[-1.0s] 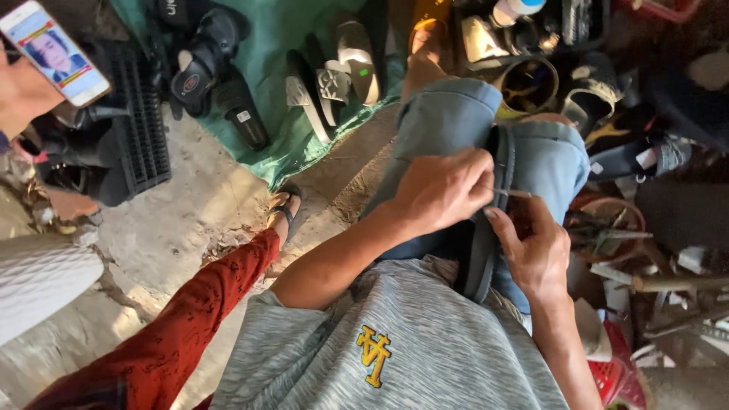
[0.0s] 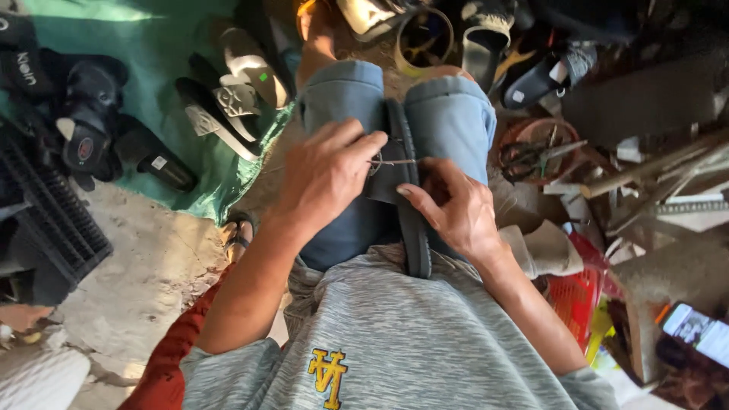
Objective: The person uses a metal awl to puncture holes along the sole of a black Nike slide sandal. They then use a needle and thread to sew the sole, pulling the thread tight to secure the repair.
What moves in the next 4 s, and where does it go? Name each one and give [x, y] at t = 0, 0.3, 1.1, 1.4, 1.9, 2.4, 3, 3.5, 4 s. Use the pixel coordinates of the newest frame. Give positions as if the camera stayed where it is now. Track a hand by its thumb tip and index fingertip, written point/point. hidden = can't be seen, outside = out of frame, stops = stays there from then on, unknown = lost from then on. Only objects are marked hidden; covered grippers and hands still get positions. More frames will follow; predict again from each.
metal awl: [385, 162] [383, 150] [364, 196] [350, 270] [363, 294] [364, 302] [375, 266] [370, 259] [324, 260]
thin sewing thread: [377, 163] [380, 161] [389, 205] [393, 222] [400, 233] [391, 225] [405, 229] [404, 228] hidden
left hand: [368, 152]/[383, 145] [371, 143]/[380, 143] [396, 206]/[391, 214] [388, 281]/[387, 285] [399, 306]/[389, 311] [386, 296]/[387, 299] [403, 267]/[405, 274] [403, 259]/[408, 268] [352, 263]/[361, 273]
right hand: [403, 191]/[423, 169] [407, 190]/[424, 167] [414, 189]/[427, 166] [426, 188]/[425, 167] [472, 206]/[463, 197] [519, 203]/[526, 203] [465, 180]/[454, 195] [436, 181]/[429, 167] [418, 195]/[436, 158]

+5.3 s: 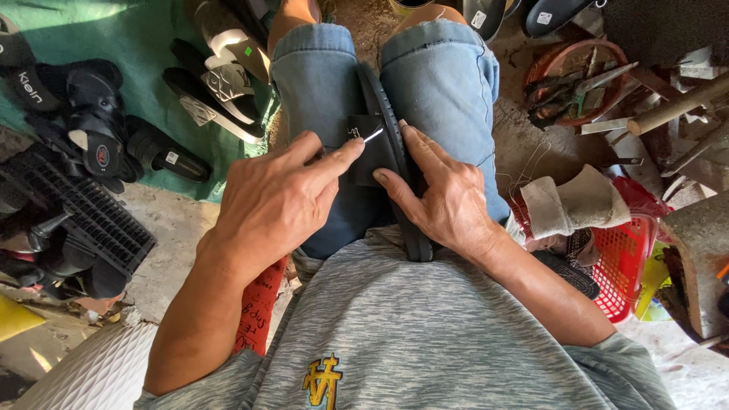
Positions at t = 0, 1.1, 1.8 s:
black Nike slide sandal: [391, 162] [391, 159] [376, 176]
metal awl: [364, 139] [377, 127] [330, 154]
left hand: [336, 170]/[360, 138] [343, 136]/[378, 124] [319, 153]/[328, 149]
right hand: [382, 175]/[404, 124] [368, 183]/[400, 125] [559, 93]/[541, 95]

